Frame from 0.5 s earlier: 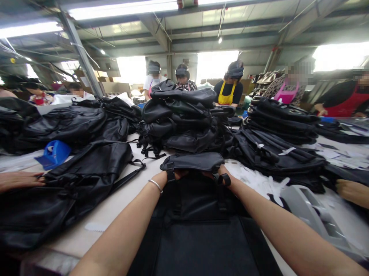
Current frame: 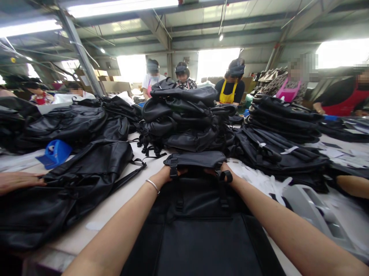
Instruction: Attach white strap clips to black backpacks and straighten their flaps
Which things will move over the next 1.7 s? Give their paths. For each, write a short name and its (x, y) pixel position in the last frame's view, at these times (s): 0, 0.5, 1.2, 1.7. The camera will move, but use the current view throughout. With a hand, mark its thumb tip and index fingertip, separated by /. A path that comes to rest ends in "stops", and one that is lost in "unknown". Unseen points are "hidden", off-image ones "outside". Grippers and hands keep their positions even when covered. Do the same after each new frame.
left hand: (186, 168)/(183, 159) (173, 175)/(171, 171) (173, 177)/(170, 184) (173, 175)/(169, 169)
right hand: (205, 170)/(204, 161) (218, 172)/(218, 171) (218, 175)/(218, 180) (221, 213)/(220, 200)

